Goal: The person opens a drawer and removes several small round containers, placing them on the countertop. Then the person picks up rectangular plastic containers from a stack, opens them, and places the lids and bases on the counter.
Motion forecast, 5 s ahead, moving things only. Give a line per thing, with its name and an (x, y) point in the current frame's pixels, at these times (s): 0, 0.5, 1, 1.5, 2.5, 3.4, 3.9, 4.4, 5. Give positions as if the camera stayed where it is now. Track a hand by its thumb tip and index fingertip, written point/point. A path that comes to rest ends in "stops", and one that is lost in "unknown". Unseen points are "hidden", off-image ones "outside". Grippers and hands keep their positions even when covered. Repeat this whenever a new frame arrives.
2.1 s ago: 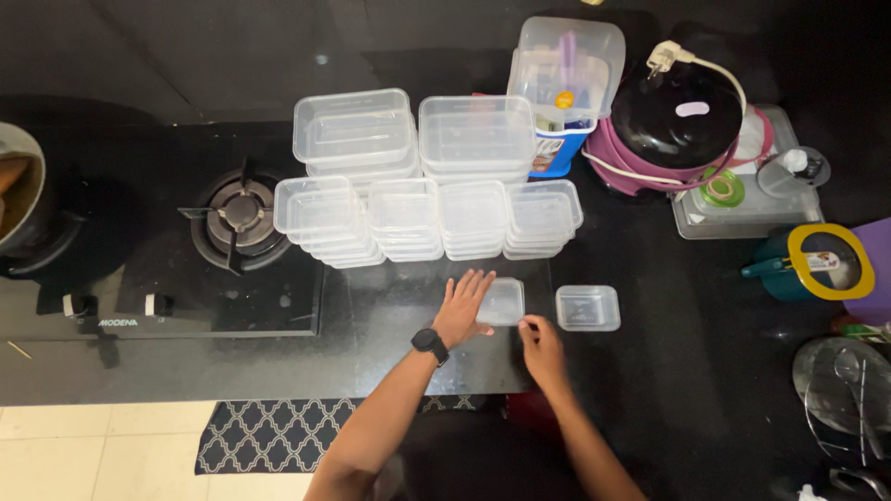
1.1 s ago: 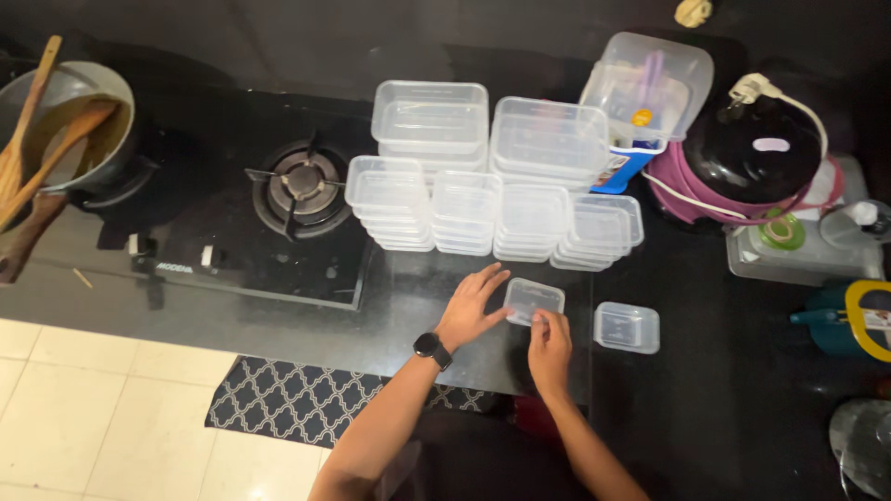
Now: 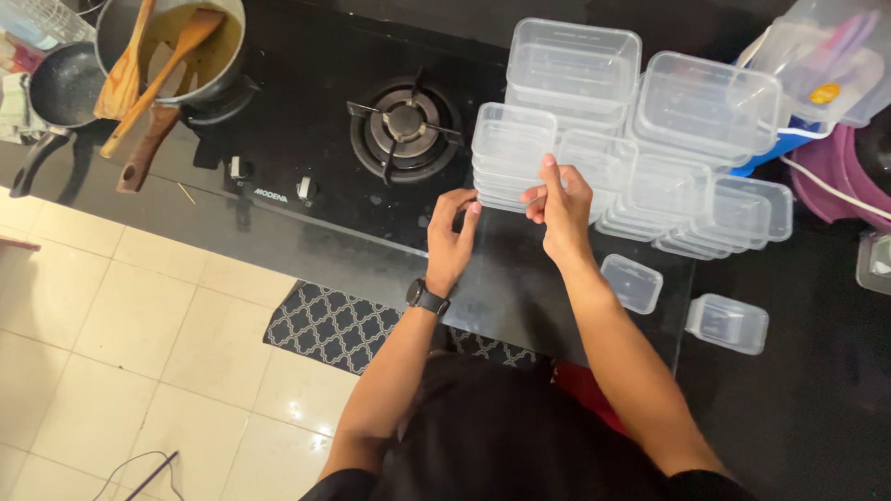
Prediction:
small clear rectangular container base: (514, 139) (512, 150) (525, 273) (586, 295) (608, 315) stops
small clear rectangular lid: (514, 134) (511, 145) (525, 270) (583, 290) (603, 312) (604, 316) (602, 311) stops
left hand: (476, 205)/(473, 192) (475, 202)/(475, 192) (480, 226)/(484, 223) (598, 321)/(600, 267) (627, 300)/(620, 281) (616, 303)/(615, 287) (635, 322)/(618, 276) (620, 323)/(617, 278) (623, 333)/(609, 276)
right hand: (549, 158)/(540, 178) (545, 163)/(544, 177) (560, 272)/(556, 269) (595, 295)/(602, 296) (633, 300)/(621, 285) (646, 301)/(623, 291) (647, 303)/(625, 291) (653, 304)/(626, 293) (659, 303)/(632, 290)

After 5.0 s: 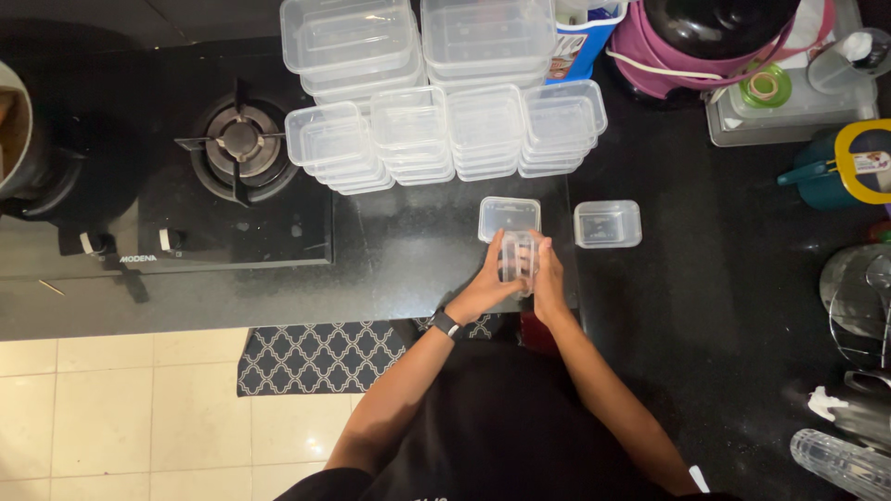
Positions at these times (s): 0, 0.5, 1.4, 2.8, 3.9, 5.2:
small clear rectangular container base: (519, 262) (527, 263) (527, 262) (539, 254) (530, 237) (551, 230)
small clear rectangular lid: (505, 262) (510, 263) (510, 261) (509, 257) (509, 242) (473, 224)
left hand: (525, 284)/(499, 229) (515, 283)/(505, 231) (520, 277)/(503, 224) (526, 271)/(498, 217) (509, 267)/(481, 209) (481, 243)/(471, 221)
right hand: (550, 240)/(528, 233) (560, 240)/(536, 236) (557, 237)/(533, 236) (578, 239)/(547, 237) (540, 248)/(542, 259) (566, 245)/(565, 249)

